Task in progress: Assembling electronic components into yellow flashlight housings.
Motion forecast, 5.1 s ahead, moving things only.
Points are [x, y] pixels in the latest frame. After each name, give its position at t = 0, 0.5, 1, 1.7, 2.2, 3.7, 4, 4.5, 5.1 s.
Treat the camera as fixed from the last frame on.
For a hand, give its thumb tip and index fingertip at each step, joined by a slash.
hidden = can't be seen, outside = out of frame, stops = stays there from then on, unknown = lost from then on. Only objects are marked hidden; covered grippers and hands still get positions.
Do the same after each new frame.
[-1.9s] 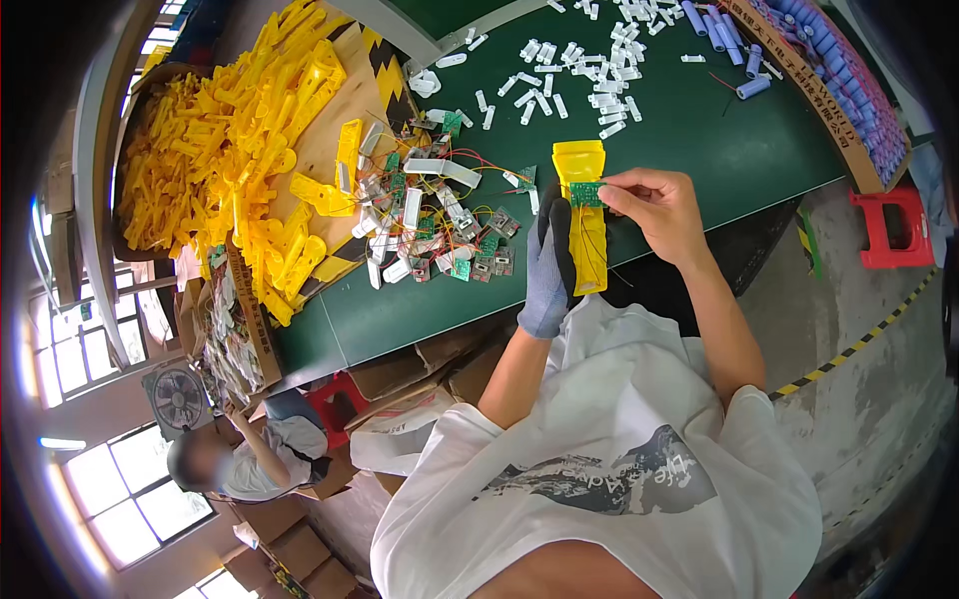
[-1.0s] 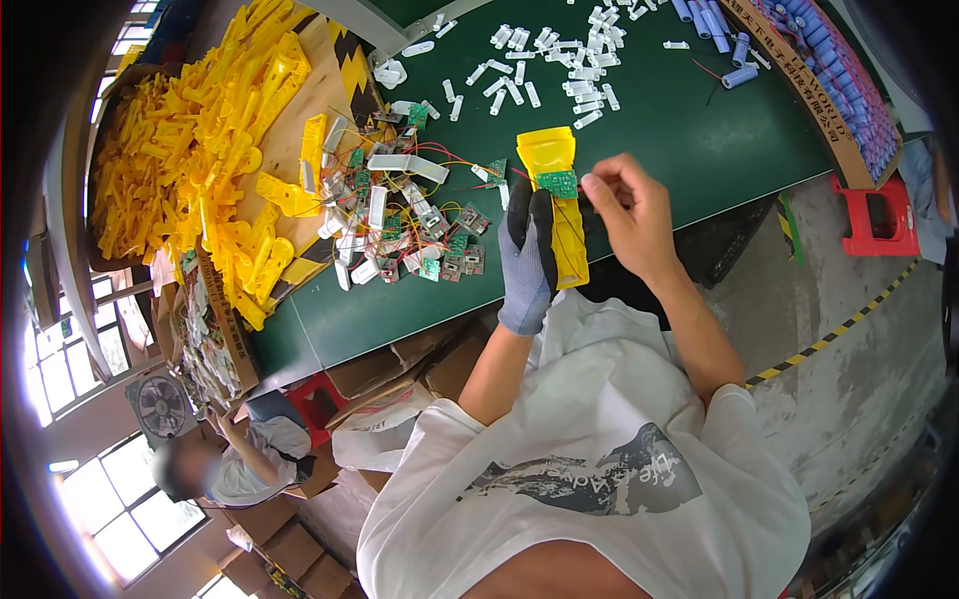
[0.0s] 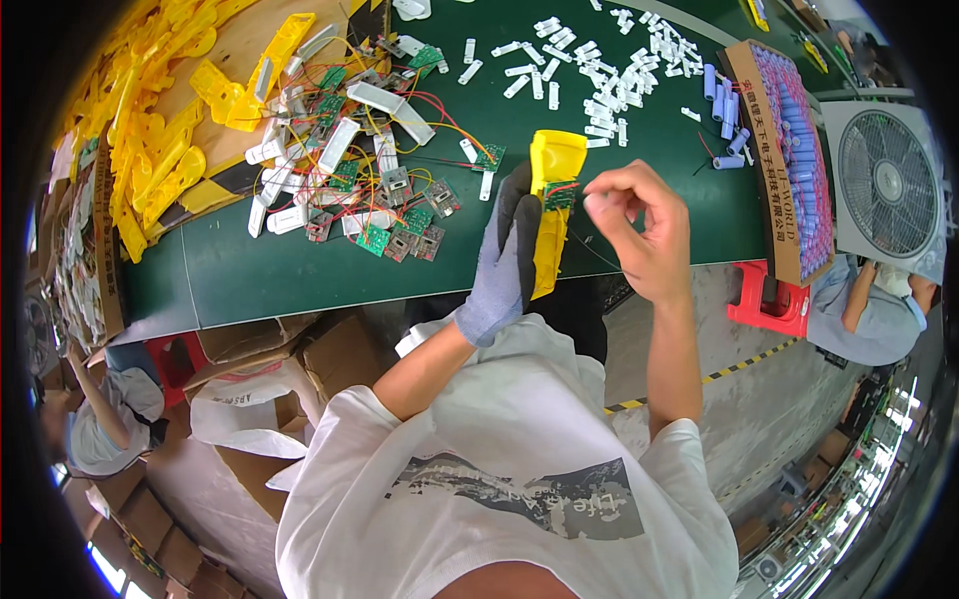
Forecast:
yellow flashlight housing: [551, 210] [563, 199] [568, 198] [558, 233] [568, 211] [573, 215] [579, 218] [578, 218] [570, 218]
green circuit board with wires: [559, 196] [572, 207] [580, 210] [588, 214] [545, 192] hidden hidden hidden hidden
small white plastic clip: hidden hidden hidden hidden hidden [608, 127] [648, 195] [630, 227] [624, 230]
left hand: [532, 198]/[543, 169] [553, 214]/[545, 165] [565, 217]/[545, 160] [562, 220]/[552, 181] [546, 238]/[523, 183] [556, 236]/[567, 205] [563, 233]/[573, 205] [575, 231]/[573, 212] [550, 241]/[561, 211]
right hand: [600, 187]/[602, 187] [579, 228]/[587, 216] [592, 227]/[601, 220] [626, 175]/[631, 165] [598, 258]/[625, 206] [615, 135]/[618, 131] [657, 190]/[663, 181] [636, 225]/[636, 215] [623, 228]/[625, 211]

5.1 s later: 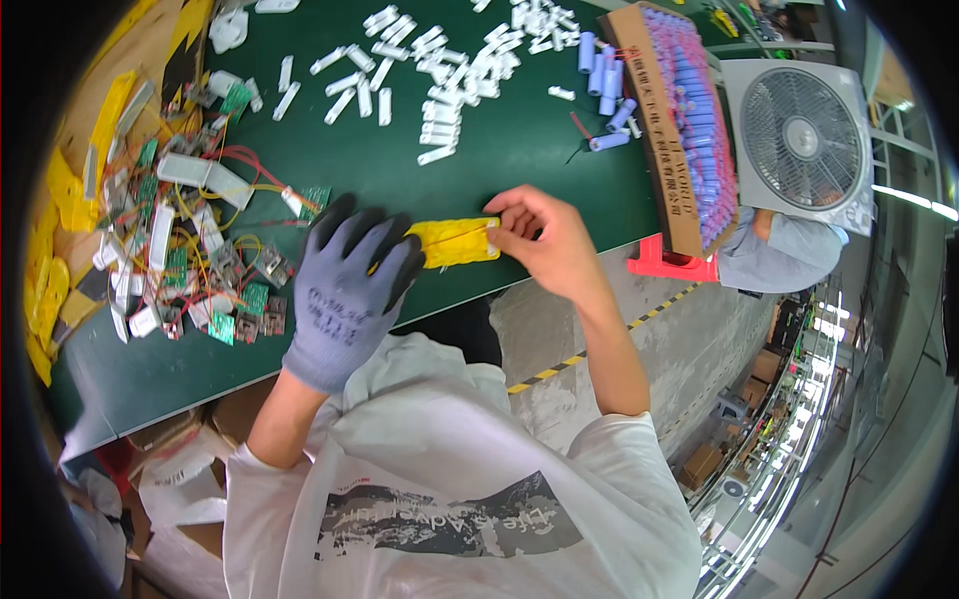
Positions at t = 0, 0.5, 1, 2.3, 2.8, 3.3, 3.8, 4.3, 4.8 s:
yellow flashlight housing: [424, 244] [422, 242] [428, 241] [349, 260] [379, 264] [370, 258] [369, 264] [376, 264] [373, 253]
green circuit board with wires: hidden hidden hidden [341, 235] [373, 240] [366, 229] [361, 235] [367, 237] [371, 239]
small white plastic clip: [493, 237] [493, 242] hidden [395, 341] hidden hidden hidden hidden hidden
purple battery with leads: [608, 142] [607, 135] [464, 241] hidden hidden hidden hidden hidden hidden
white oval switch cover: [276, 4] [276, 4] [276, 4] [276, 4] [276, 4] outside [399, 277] [407, 248] [391, 239]
left hand: [407, 273]/[412, 241] [402, 263]/[408, 241] [404, 257]/[409, 241] [374, 254]/[332, 197] [381, 247]/[372, 213] [367, 238]/[370, 205] [364, 241]/[356, 205] [370, 242]/[362, 214] [375, 246]/[365, 216]
right hand: [490, 235]/[491, 214] [606, 150]/[607, 127] [451, 254]/[465, 230] [416, 360]/[406, 331] outside [298, 5]/outside [426, 231]/[416, 246] [397, 238]/[406, 236] [396, 260]/[392, 209]

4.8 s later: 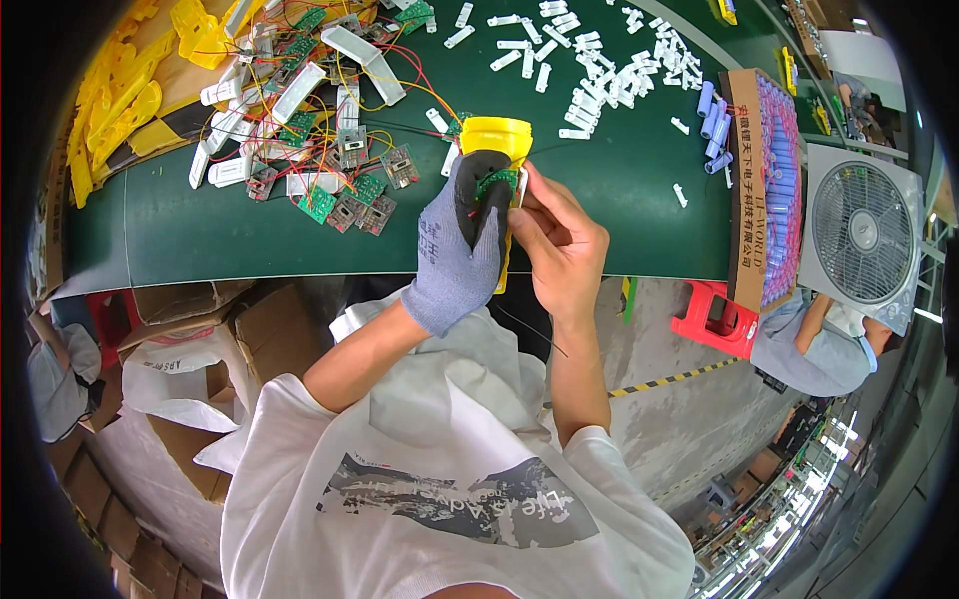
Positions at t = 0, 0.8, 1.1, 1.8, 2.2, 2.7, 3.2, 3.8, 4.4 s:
yellow flashlight housing: [498, 195] [491, 201] [530, 181] outside outside outside stops
green circuit board with wires: [498, 183] [499, 194] [530, 171] hidden hidden hidden hidden hidden hidden
white oval switch cover: [520, 187] [529, 201] [571, 184] hidden hidden hidden hidden hidden hidden
yellow flashlight housing: [240, 15] [240, 15] [240, 15] [240, 15] [240, 15] outside hidden [344, 227] [344, 161]
green circuit board with wires: [466, 125] [466, 125] [466, 125] [466, 125] [466, 125] [466, 125] [466, 125] [462, 121] [505, 127]
left hand: [499, 190]/[499, 161] [495, 204]/[505, 173] [530, 182]/[543, 144] outside outside outside unknown
right hand: [511, 213]/[525, 165] [515, 219]/[524, 185] [568, 214]/[569, 173] [535, 225]/[546, 203] [550, 200]/[552, 185] [568, 184]/[566, 175] [412, 18]/[418, 5] [448, 9]/outside [498, 168]/[480, 148]

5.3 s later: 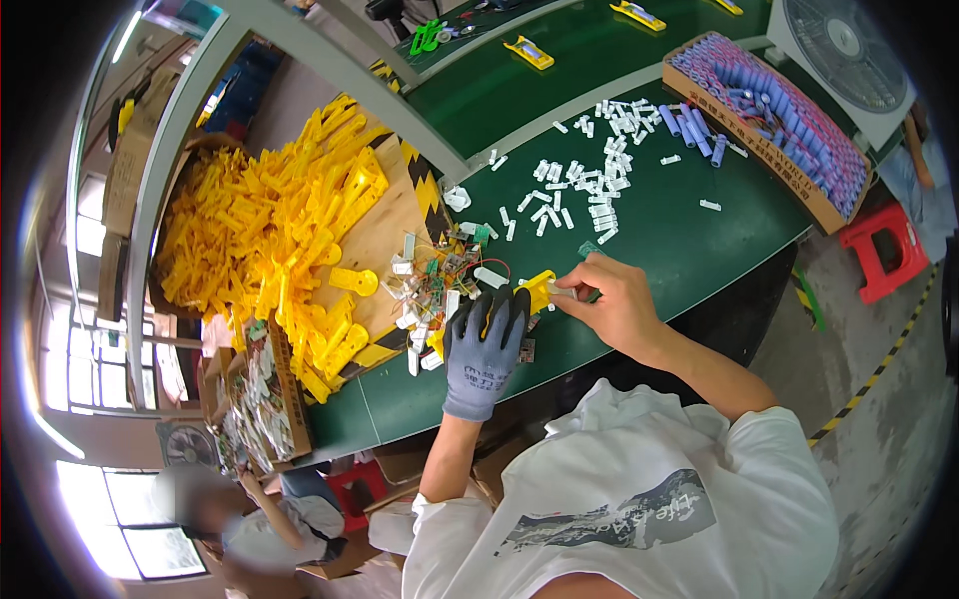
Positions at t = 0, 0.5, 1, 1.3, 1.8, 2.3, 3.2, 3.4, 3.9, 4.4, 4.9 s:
yellow flashlight housing: [502, 310] [541, 321] [514, 263] [481, 238] [498, 263] [582, 293] [587, 301] [588, 303] [584, 303] [590, 287] [611, 306]
green circuit board with wires: [590, 252] [629, 340] [620, 330] [615, 323] [608, 299] [581, 275] [585, 282] [588, 286] [580, 284] [564, 284] hidden
left hand: [511, 331]/[520, 297] [540, 343]/[550, 316] [525, 273]/[511, 251] [493, 237]/[483, 209] [513, 270]/[493, 243] [557, 290]/[579, 279] [574, 292]/[585, 288] [576, 296]/[586, 291] [575, 298]/[585, 289] [591, 350]/[552, 328] [599, 320]/[603, 304]
right hand: [557, 302]/[564, 286] [573, 337]/[545, 302] [562, 298]/[556, 264] [606, 347]/[592, 294] [626, 292]/[616, 286] [587, 259]/[598, 277] [595, 273]/[606, 283] [596, 276]/[607, 285] [598, 273]/[608, 287] [629, 311]/[622, 271] [643, 319]/[627, 280]

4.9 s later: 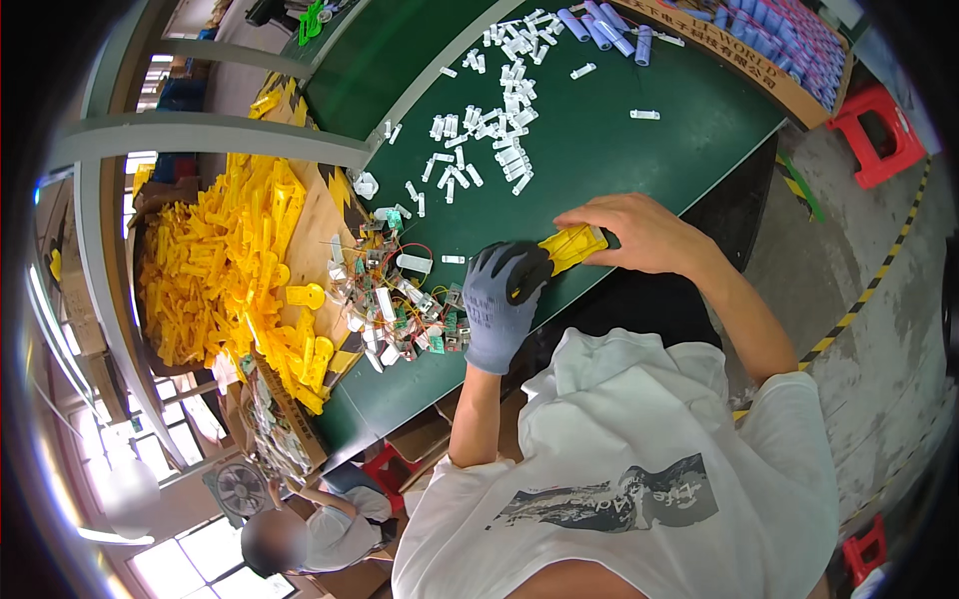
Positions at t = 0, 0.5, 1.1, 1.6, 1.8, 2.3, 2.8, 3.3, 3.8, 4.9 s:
yellow flashlight housing: [548, 258] [549, 257] [546, 260] [549, 259] [548, 260] [549, 257] [546, 255] [548, 258] [545, 257] [512, 273]
small white plastic clip: [521, 183] [528, 180] [583, 227] [585, 224] [590, 225] [572, 230] [563, 230] hidden hidden hidden
purple battery with leads: hidden hidden hidden hidden hidden [616, 15] [601, 179] [582, 216] [563, 252] [544, 278]
left hand: [540, 274]/[539, 257] [547, 276]/[537, 262] [547, 275]/[534, 265] [551, 276]/[536, 264] [549, 278]/[536, 269] [551, 274]/[536, 262] [547, 271]/[534, 262] [545, 274]/[534, 262] [546, 277]/[536, 265] [557, 296]/[483, 268]
right hand: [591, 262]/[562, 222] [540, 178]/[550, 171] [597, 203]/[603, 196] [606, 221]/[595, 210] [607, 227]/[590, 200] [619, 23]/[624, 13] [608, 159]/[597, 147] [545, 247]/[526, 241] [563, 259]/[548, 251] [560, 289]/[539, 258]

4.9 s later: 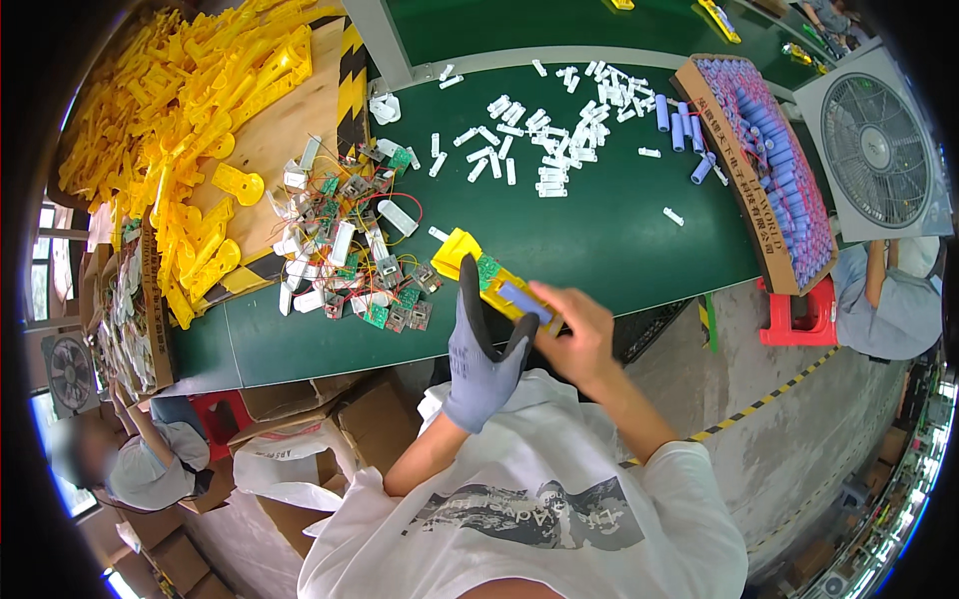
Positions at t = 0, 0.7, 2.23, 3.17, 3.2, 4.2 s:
white oval switch cover: hidden hidden [532, 270] [511, 264] [510, 265] [556, 273]
left hand: [528, 324]/[470, 263] [498, 267]/[496, 249] [494, 266]/[490, 245] [497, 277]/[489, 256] stops
right hand: [529, 319]/[534, 283] [425, 94]/[433, 85] [522, 280]/[523, 274] [512, 287]/[508, 249] [512, 287]/[509, 249] [549, 261]/[553, 248]

